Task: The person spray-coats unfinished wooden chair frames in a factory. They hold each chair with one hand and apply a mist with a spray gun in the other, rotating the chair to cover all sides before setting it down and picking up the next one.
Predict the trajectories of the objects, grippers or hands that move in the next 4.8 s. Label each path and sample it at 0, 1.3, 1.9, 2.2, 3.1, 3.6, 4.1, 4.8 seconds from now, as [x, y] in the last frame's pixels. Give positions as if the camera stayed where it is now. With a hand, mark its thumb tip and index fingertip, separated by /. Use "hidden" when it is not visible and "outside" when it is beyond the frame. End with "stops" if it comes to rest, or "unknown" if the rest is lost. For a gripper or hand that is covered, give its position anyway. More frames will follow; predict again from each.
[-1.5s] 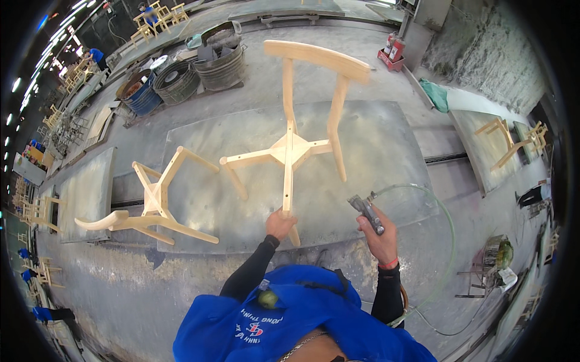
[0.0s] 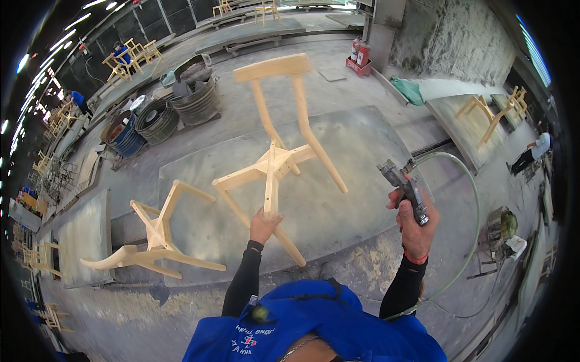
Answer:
unfinished wooden chair frame: [275, 157] [280, 158] [280, 151] [281, 153] [275, 148] [279, 144] [286, 143] [294, 143]
metal spray gun with hose: [405, 188] [382, 196] [387, 242] [380, 236] [390, 304] [390, 303] [419, 246] [428, 216]
left hand: [282, 216]/[273, 211] [279, 213]/[270, 207] [259, 195]/[249, 189] [253, 192]/[247, 185] [224, 167]/[242, 172] [239, 165]/[236, 175] [240, 178]/[230, 183] [246, 173]/[237, 184]
right hand: [403, 199]/[408, 173] [378, 207]/[381, 190] [382, 248]/[384, 237] [374, 244]/[376, 228] [387, 317]/[387, 293] [389, 312]/[388, 299] [424, 249]/[411, 246] [433, 219]/[416, 216]

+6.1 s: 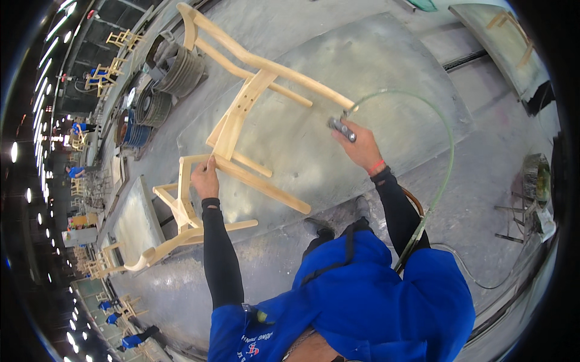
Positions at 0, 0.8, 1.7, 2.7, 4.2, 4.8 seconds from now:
unfinished wooden chair frame: [246, 100] [269, 100] [332, 95] [338, 86] stops
metal spray gun with hose: [342, 128] [438, 177] [431, 226] [425, 231] [444, 292] [457, 223]
left hand: [212, 159]/[210, 161] [257, 172]/[243, 170] [266, 143]/[255, 127] [308, 211]/[306, 207] [308, 220]/[306, 217] [299, 225]/[297, 219]
right hand: [334, 136]/[338, 126] [431, 176]/[432, 167] [427, 226]/[425, 219] [423, 233]/[422, 222] [441, 308]/[446, 271] [448, 236]/[459, 210]

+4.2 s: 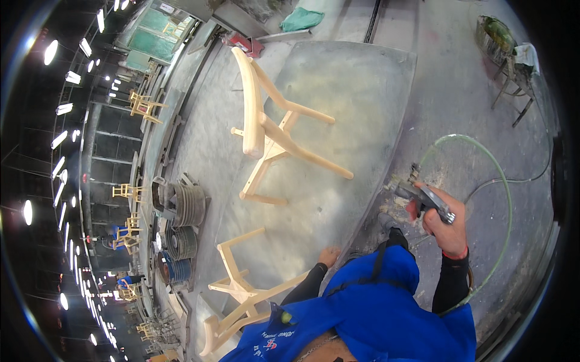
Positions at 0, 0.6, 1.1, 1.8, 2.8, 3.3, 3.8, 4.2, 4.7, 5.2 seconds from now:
metal spray gun with hose: [424, 197] [369, 146] [362, 137] [412, 183] [300, 278] [343, 118] [346, 217] [314, 249] [312, 237] [349, 239]
left hand: [340, 250]/[338, 249] [336, 258]/[333, 256] [331, 265]/[331, 265] [337, 265]/[337, 264] [345, 275]/[344, 274] [344, 275]/[344, 274] [337, 279]/[338, 277] [334, 287]/[334, 286] [293, 295]/[291, 291] [242, 228]/[235, 216]
right hand: [426, 210]/[416, 183] [367, 160]/[368, 138] [357, 142]/[357, 136] [408, 198]/[410, 172] [311, 314]/[292, 248] [341, 153]/[328, 106] [341, 229]/[343, 208] [312, 259]/[309, 239] [309, 244]/[311, 230] [342, 247]/[347, 233]

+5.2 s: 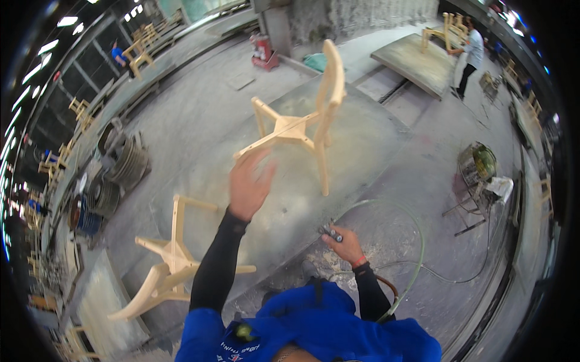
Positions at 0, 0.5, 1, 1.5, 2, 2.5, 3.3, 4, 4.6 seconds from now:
unfinished wooden chair frame: [294, 128] [304, 125] [317, 102] [322, 95] stops
unfinished wooden chair frame: [176, 260] [176, 260] [176, 260] [176, 260] [176, 260] [190, 246] [213, 232] [183, 231] [177, 228]
metal spray gun with hose: [331, 233] [353, 263] [345, 255] [364, 229] [396, 165] [382, 197] [366, 193] [336, 214] [289, 236]
left hand: [271, 164]/[268, 150] [344, 111]/[339, 97] [296, 102]/[281, 77] [241, 254]/[239, 249] [149, 262]/[142, 254] [177, 243]/[171, 253] [203, 274]/[196, 278] [95, 249]/[103, 251] [84, 241]/[89, 241]
right hand: [324, 238]/[328, 228] [346, 265]/[353, 260] [338, 255]/[344, 250] [358, 227]/[356, 224] [393, 163]/[390, 165] [376, 198]/[374, 202] [361, 192]/[361, 187] [331, 220]/[332, 209] [289, 251]/[286, 229]

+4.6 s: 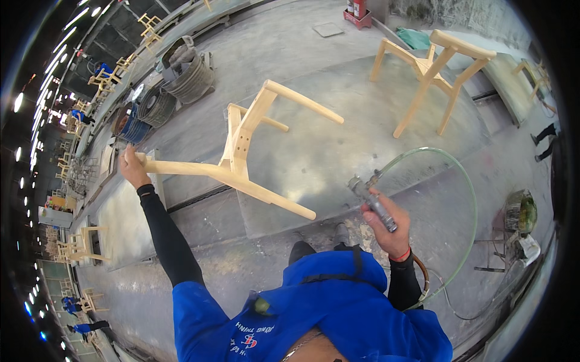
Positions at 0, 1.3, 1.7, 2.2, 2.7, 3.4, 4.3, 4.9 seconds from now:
unfinished wooden chair frame: [237, 152] [204, 159] [235, 126] [258, 113] [253, 107] [250, 105] [260, 107] [254, 105]
metal spray gun with hose: [372, 200] [352, 226] [342, 229] [353, 215] [336, 209] [367, 219] [348, 202] [343, 201]
left hand: [127, 146]/[133, 147] [159, 151]/[155, 153] [210, 96]/[189, 108] [223, 50]/[225, 41] [201, 19]/[192, 24] [198, 15]/[180, 36] [201, 18]/[194, 30] [204, 23]/[195, 34]
right hand: [365, 215]/[371, 191] [349, 235]/[350, 218] [338, 238]/[339, 220] [346, 224]/[349, 206] [331, 220]/[332, 198] [361, 228]/[364, 212] [346, 213]/[344, 197] [342, 217]/[341, 192]

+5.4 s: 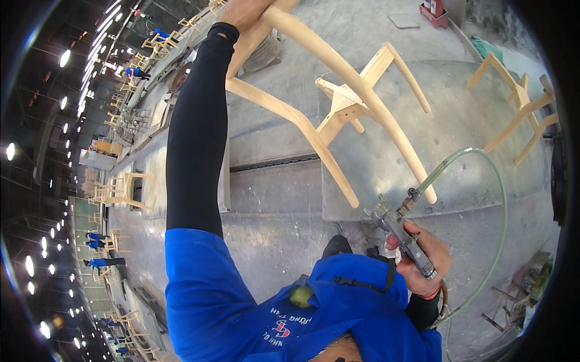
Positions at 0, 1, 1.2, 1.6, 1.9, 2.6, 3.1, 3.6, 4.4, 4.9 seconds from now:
unfinished wooden chair frame: [347, 102] [350, 103] [354, 103] [380, 125] [404, 153] [378, 134] [371, 129] [393, 124] [406, 96] [410, 95]
metal spray gun with hose: [401, 236] [414, 232] [421, 254] [432, 268] [449, 282] [435, 248] [389, 201] [438, 226] [429, 246] [437, 266]
left hand: outside outside/[267, 8] outside [464, 79]/[413, 50] [424, 252]/[418, 218] [307, 132]/[282, 97] [308, 134]/[278, 96] [331, 118]/[316, 76] [380, 213]/[373, 199] [428, 185]/[413, 160]
right hand: [390, 270]/[406, 222] [401, 250]/[414, 221] [409, 263]/[424, 241] [424, 271]/[437, 258] [444, 282]/[453, 273] [424, 256]/[437, 237] [376, 220]/[395, 193] [431, 231]/[439, 219] [419, 250]/[434, 234] [432, 269]/[445, 257]

